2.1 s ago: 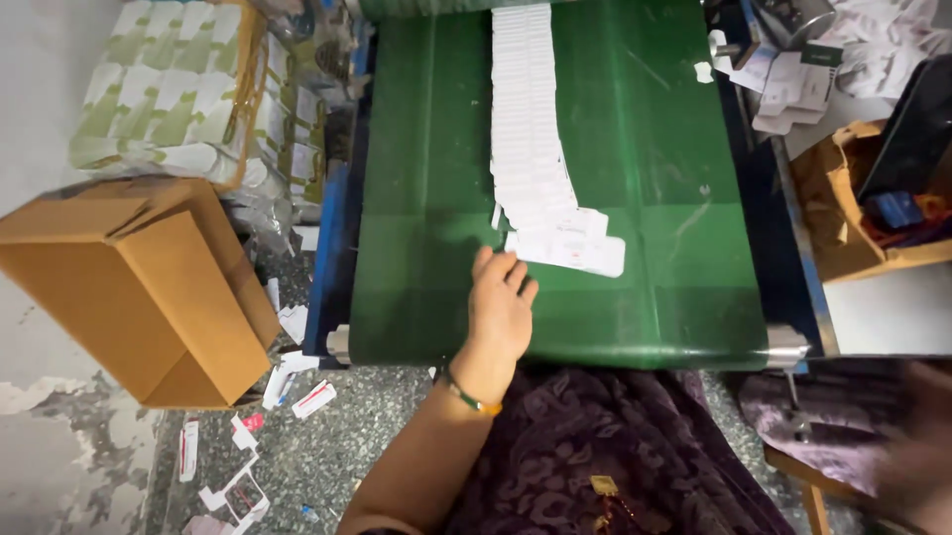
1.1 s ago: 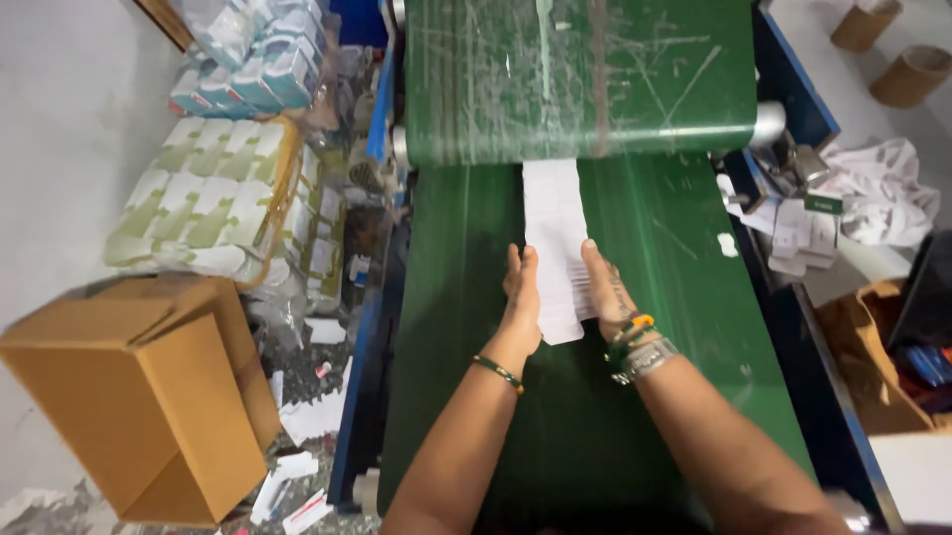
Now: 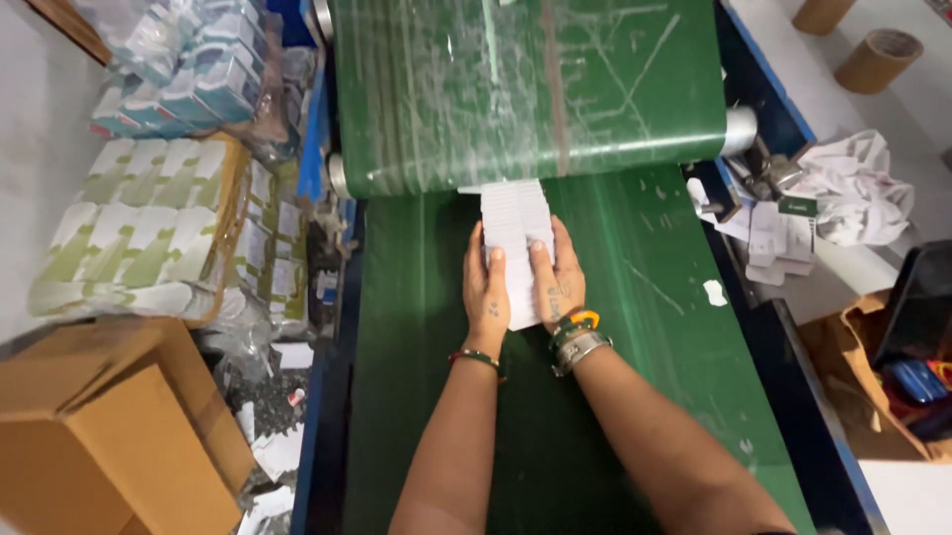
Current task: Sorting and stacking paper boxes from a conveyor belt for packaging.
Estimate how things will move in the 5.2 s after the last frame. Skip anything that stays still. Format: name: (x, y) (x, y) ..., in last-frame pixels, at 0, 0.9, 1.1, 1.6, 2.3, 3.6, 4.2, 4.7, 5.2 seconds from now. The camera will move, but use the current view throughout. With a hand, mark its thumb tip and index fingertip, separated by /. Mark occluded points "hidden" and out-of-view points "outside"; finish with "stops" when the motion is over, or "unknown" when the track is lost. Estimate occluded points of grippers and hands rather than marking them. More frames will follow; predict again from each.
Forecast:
stack of flat white paper boxes: (518, 253) (529, 269) (522, 284) (556, 469) outside (511, 410) (515, 434) (529, 438) (561, 472)
few flat white boxes with red mark: hidden hidden hidden (751, 420) (751, 420) (751, 420) (687, 157) (631, 318) outside
left hand: (499, 250)/(481, 224) (494, 214)/(510, 221) (499, 232)/(507, 232) (533, 469)/(507, 420) outside/(542, 523) (504, 459)/(509, 366) (499, 480)/(509, 382) (515, 472)/(532, 394) (534, 525)/(571, 428)
right hand: (536, 244)/(551, 218) (541, 202)/(521, 219) (542, 226)/(529, 227) (601, 429)/(561, 400) outside/(614, 515) (635, 288)/(683, 224) (676, 185)/(702, 171) (707, 276)/(705, 248) (618, 412)/(585, 394)

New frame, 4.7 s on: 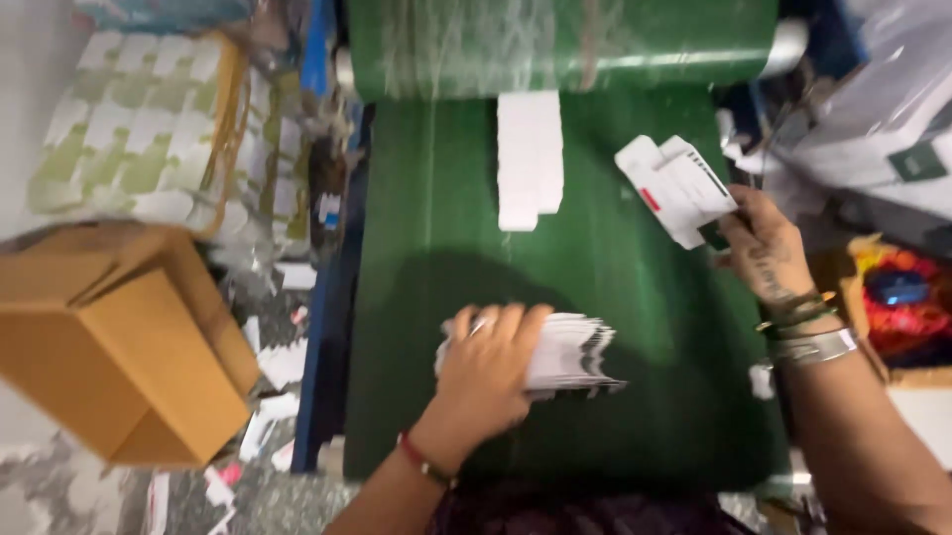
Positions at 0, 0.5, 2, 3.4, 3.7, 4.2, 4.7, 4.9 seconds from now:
stack of flat white paper boxes: (538, 352) outside outside outside outside outside outside outside
few flat white boxes with red mark: (677, 189) outside hidden hidden hidden hidden hidden hidden
left hand: (522, 384)/(546, 312) (536, 431)/(581, 343) (572, 428)/(591, 329) (609, 414)/(672, 321) (609, 426)/(655, 318) (630, 421)/(663, 312) (618, 397)/(637, 345) (528, 436)/(524, 440)
right hand: (729, 216)/(730, 189) (624, 339)/(594, 321) (848, 292)/(859, 291) (788, 346)/(784, 288) (714, 343)/(718, 292) (639, 418)/(650, 330) (621, 436)/(614, 360) (610, 439)/(602, 363)

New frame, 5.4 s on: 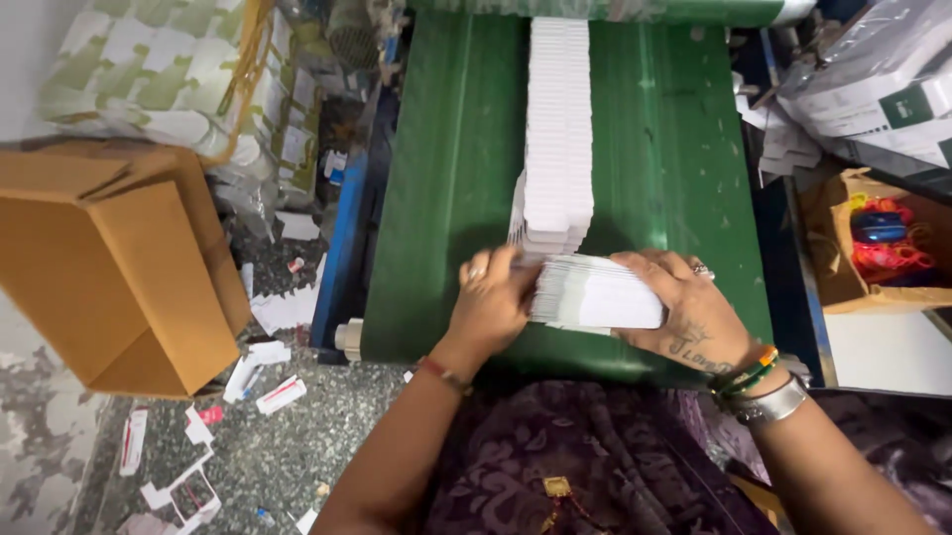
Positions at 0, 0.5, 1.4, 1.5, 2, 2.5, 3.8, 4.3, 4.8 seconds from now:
stack of flat white paper boxes: (595, 293) (654, 281) outside outside (933, 336) stops
stack of flat white paper boxes: (558, 141) (558, 141) (558, 141) (558, 141) (558, 141) (546, 207) (548, 166) (556, 281) (584, 336)
left hand: (529, 292)/(540, 255) (573, 346)/(571, 241) (504, 343)/(500, 293) (463, 349)/(451, 309) (453, 331)/(434, 291) (506, 265)/(493, 250) (534, 118)/(532, 119) (545, 297)/(514, 242) (565, 396)/(546, 325)
right hand: (623, 335)/(620, 254) (644, 352)/(680, 239) outside (909, 388)/outside (817, 325)/(851, 317) (585, 252)/(561, 244) (580, 106)/(558, 104) (569, 248)/(562, 226) (589, 359)/(600, 320)

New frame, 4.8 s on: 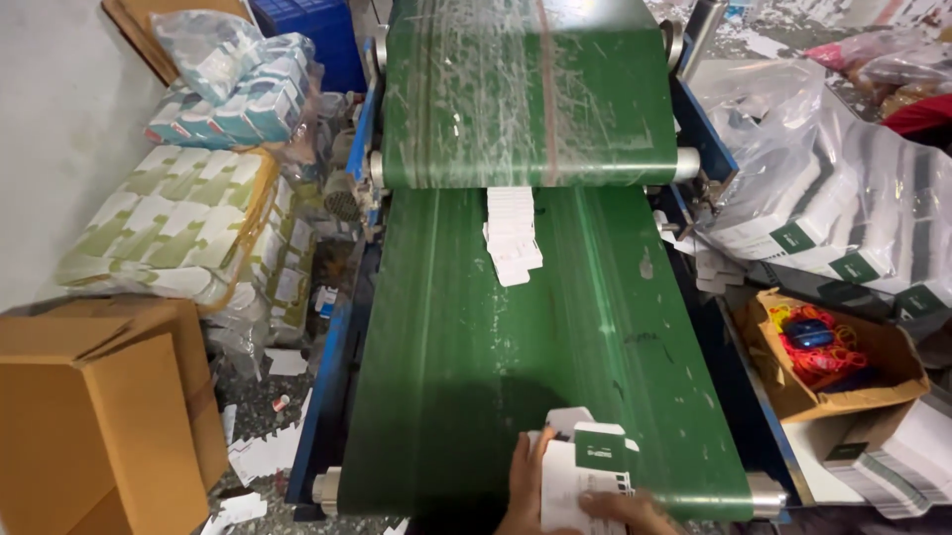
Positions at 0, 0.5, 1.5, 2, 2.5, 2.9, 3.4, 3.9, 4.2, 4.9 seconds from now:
stack of flat white paper boxes: (586, 479) (598, 381) (543, 393) (548, 406) (559, 410) (567, 419) (600, 414) (605, 418) (604, 421) (626, 426)
orange rubber band: hidden hidden hidden hidden hidden hidden (627, 341) (628, 347) (631, 359) (672, 393)
left hand: outside/(546, 464) (585, 433)/(556, 330) (536, 429)/(549, 334) (535, 436)/(552, 347) (547, 448)/(567, 352) (556, 455)/(576, 360) (587, 449)/(629, 347) (587, 456)/(626, 350) (592, 460)/(618, 359) (623, 462)/(642, 405)
right hand: (594, 501)/(599, 456) (567, 436)/(579, 381) (809, 342)/(819, 340) (804, 378)/(814, 371) (808, 374)/(808, 372) (808, 364)/(815, 368) (636, 346)/(633, 336) (640, 347)/(631, 345) (643, 364)/(633, 366) (667, 425)/(653, 411)

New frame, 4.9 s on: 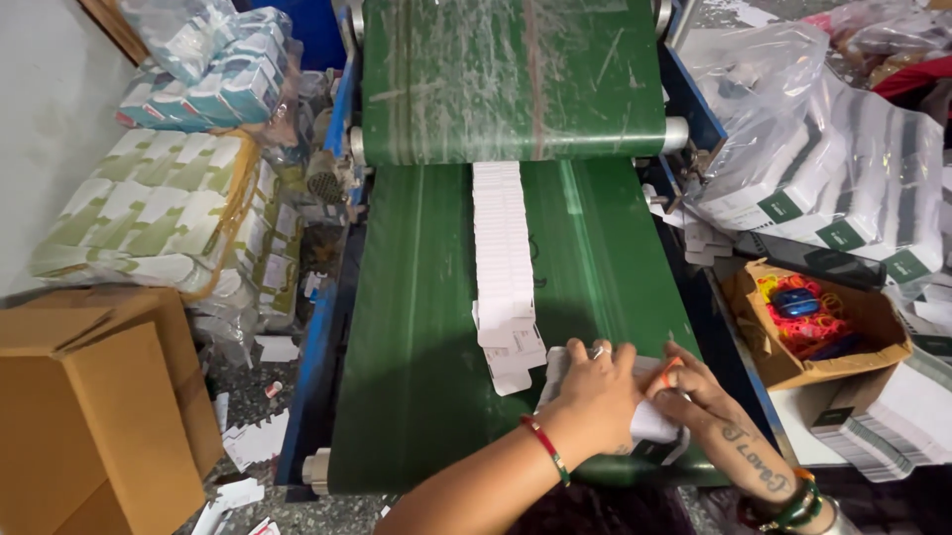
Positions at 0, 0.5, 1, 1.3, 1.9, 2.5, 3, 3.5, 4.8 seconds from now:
stack of flat white paper boxes: (622, 404) (645, 385) (639, 360) (638, 354) (621, 345) (632, 350) (666, 351) (884, 326) (932, 311)
stack of flat white paper boxes: (504, 275) (504, 275) (504, 275) (504, 275) (504, 275) (504, 275) (504, 275) (504, 275) (513, 319)
orange rubber band: (668, 370) (722, 357) (731, 380) (670, 367) hidden hidden hidden hidden hidden
left hand: (620, 441)/(639, 384) (651, 424)/(703, 350) (641, 392)/(697, 303) (648, 397)/(687, 299) (602, 383)/(604, 384) (550, 346)/(569, 327) (603, 401)/(627, 312) (795, 438)/(822, 315) (488, 462)/(476, 450)
right hand: (664, 403)/(650, 390) (751, 383)/(746, 381) (721, 392)/(738, 315) (656, 397)/(652, 313) (632, 392)/(637, 317) (637, 400)/(645, 318) (663, 429)/(697, 333) (772, 441)/(785, 356) unknown

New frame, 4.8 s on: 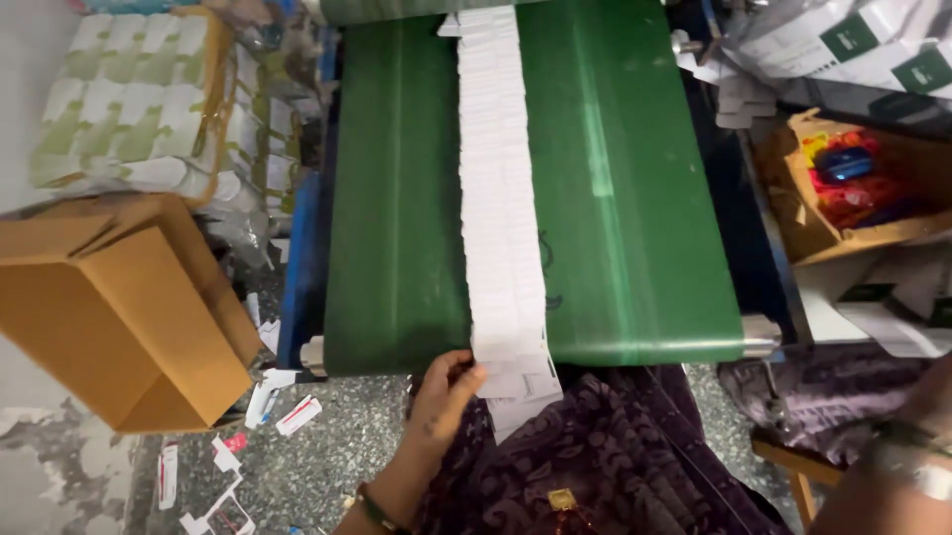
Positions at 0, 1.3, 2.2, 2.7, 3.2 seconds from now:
stack of flat white paper boxes: (501, 223) (517, 166) (541, 309) (579, 308) (595, 279)
left hand: (479, 370)/(471, 356) (469, 76)/(497, 87) (509, 273)/(508, 243) (551, 409)/(503, 301) (547, 316)/(546, 213)

